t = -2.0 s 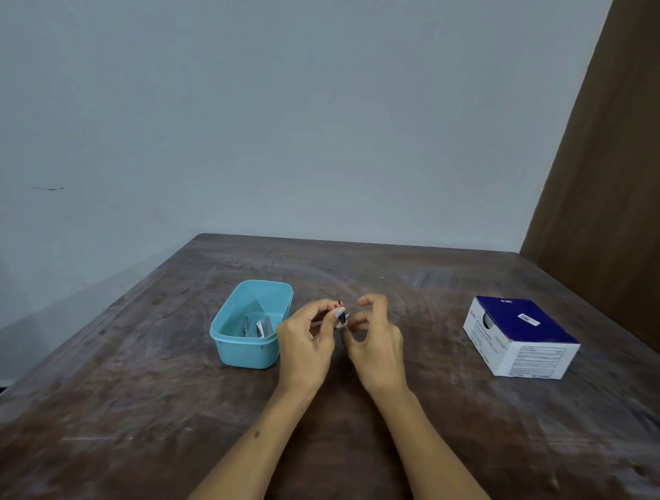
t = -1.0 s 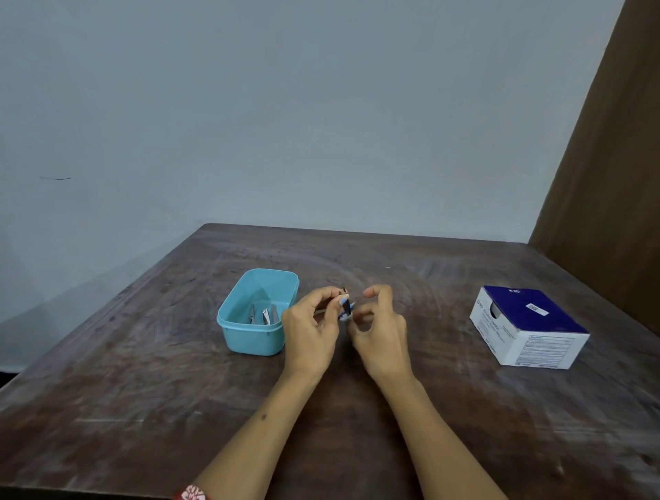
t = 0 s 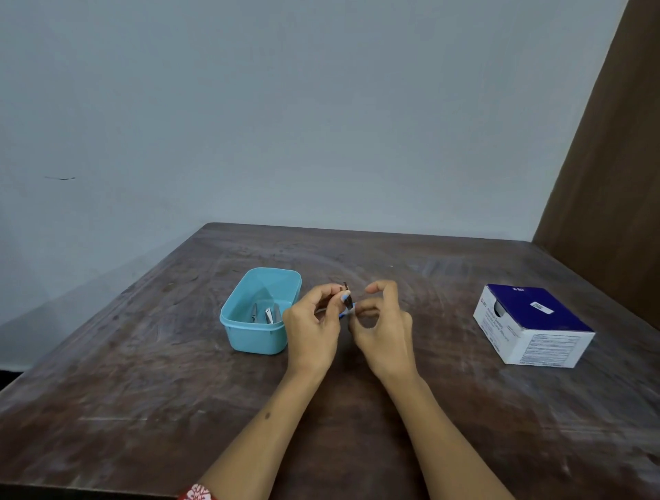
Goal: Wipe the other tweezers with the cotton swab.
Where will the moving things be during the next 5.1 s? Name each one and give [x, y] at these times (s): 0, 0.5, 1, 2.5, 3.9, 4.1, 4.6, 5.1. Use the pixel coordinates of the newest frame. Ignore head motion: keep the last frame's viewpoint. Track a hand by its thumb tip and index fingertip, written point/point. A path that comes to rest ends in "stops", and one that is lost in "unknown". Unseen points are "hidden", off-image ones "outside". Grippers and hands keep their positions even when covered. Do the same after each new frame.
metal tweezers: [349, 300] [350, 294] [348, 291] [361, 303] [356, 294] [361, 307] [361, 307] [374, 305]
white cotton swab: hidden hidden [368, 292] [360, 297] [355, 297] [366, 288] [366, 287] [397, 289]
left hand: [340, 293]/[342, 286] [352, 305]/[348, 290] [350, 303]/[345, 288] [362, 316]/[366, 307] [352, 312]/[357, 298] [359, 319]/[365, 307] [359, 318]/[364, 304] [369, 322]/[371, 308]
right hand: [350, 316]/[365, 292] [351, 312]/[369, 294] [365, 299]/[386, 285] [357, 298]/[380, 282] [354, 304]/[360, 290] [365, 296]/[374, 282] [366, 293]/[371, 285] [396, 291]/[401, 288]

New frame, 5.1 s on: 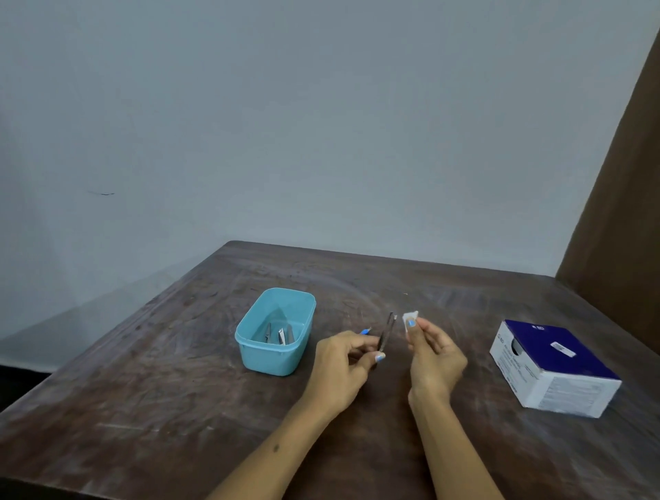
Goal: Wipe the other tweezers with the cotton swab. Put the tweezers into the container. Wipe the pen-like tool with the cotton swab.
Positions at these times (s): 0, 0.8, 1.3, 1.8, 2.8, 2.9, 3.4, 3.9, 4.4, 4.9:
white cotton swab: [410, 319] [391, 325] [395, 325] [391, 324] [373, 313] [371, 315] [378, 308] [381, 304] [383, 306] [375, 310]
blue pen-like tool: [364, 332] [364, 332] [364, 332] [366, 331] [372, 308] [371, 310] [378, 316] [380, 315] [382, 316] [376, 312]
left hand: [380, 351]/[383, 336] [275, 325]/[273, 315] [338, 325]/[347, 318] [341, 345]/[351, 336] [364, 331]/[372, 314] [362, 332]/[373, 315] [366, 339]/[379, 322] [371, 335]/[381, 324] [369, 338]/[381, 326] [365, 334]/[379, 320]
right hand: [409, 321]/[414, 318] [391, 325]/[399, 325] [396, 324]/[404, 320] [392, 322]/[393, 323] [379, 319]/[381, 304] [375, 318]/[378, 308] [379, 313]/[379, 309] [382, 311]/[381, 305] [383, 312]/[382, 307] [374, 314]/[375, 308]

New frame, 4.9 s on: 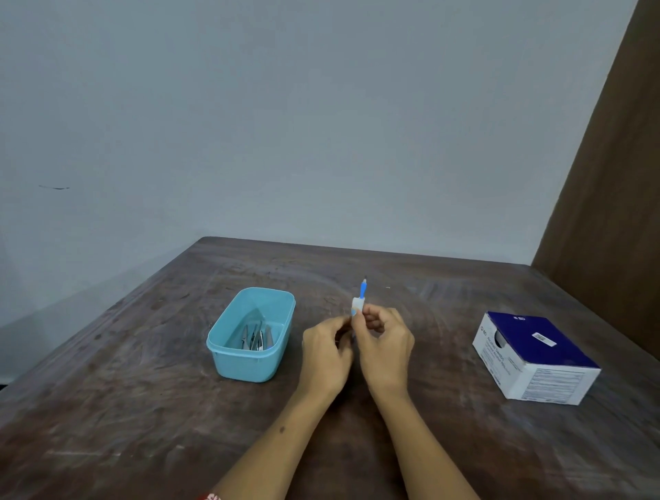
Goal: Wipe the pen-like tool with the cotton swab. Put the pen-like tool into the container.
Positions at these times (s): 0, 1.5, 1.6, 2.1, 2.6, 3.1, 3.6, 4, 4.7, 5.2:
white cotton swab: [357, 306] [361, 304] [354, 307] [351, 310] [348, 313] [346, 315] [345, 321] [380, 319] [375, 326] [377, 350]
blue pen-like tool: [358, 309] [361, 307] [355, 310] [348, 311] [348, 311] [293, 286] [339, 341] [314, 325] [269, 295] hidden
left hand: [348, 332]/[361, 317] [350, 311]/[348, 290] [352, 305]/[345, 282] [345, 301]/[342, 284] [346, 296]/[344, 281] [294, 265]/[292, 256] [266, 290]/[280, 291] [350, 342]/[347, 336] [255, 299]/[256, 291] [266, 295]/[275, 297]
right hand: [356, 311]/[357, 305] [361, 310]/[359, 300] [355, 313]/[354, 302] [347, 324]/[346, 317] [349, 321]/[347, 319] [352, 325]/[348, 316] [345, 324]/[343, 319] [378, 315]/[379, 315] [375, 325]/[377, 321] [372, 351]/[381, 339]

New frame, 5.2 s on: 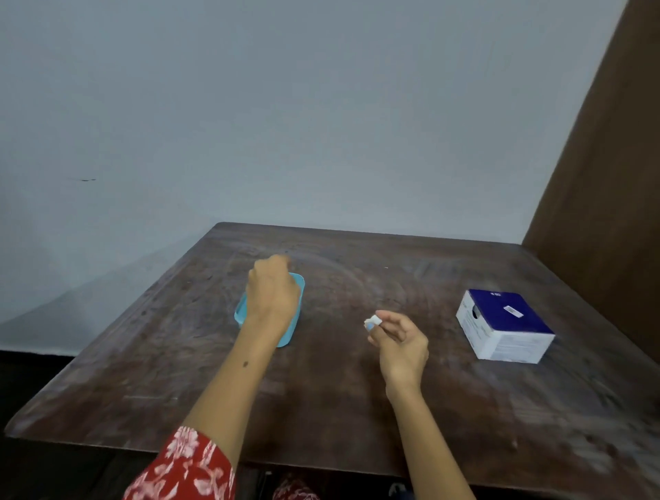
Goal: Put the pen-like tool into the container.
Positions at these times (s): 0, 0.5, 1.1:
white cotton swab: [372, 323] [610, 468] outside
left hand: [281, 279]/[288, 281] [598, 476]/[615, 458] outside
right hand: [368, 323]/[376, 314] [603, 475]/[605, 455] outside

